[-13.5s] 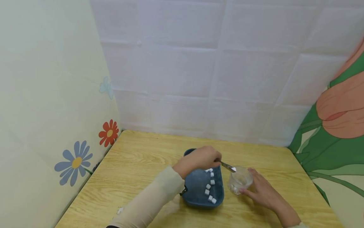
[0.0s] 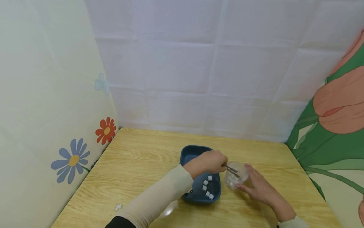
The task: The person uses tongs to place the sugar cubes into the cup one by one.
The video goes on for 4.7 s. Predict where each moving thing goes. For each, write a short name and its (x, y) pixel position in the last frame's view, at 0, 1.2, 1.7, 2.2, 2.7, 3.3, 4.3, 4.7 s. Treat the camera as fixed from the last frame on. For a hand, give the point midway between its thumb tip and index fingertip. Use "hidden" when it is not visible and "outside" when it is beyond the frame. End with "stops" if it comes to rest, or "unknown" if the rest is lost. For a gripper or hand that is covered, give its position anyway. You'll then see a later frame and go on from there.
metal tongs: (231, 170) (213, 154) (205, 156) (204, 160) stops
left hand: (227, 172) (208, 157) (202, 157) (201, 160) (200, 163) stops

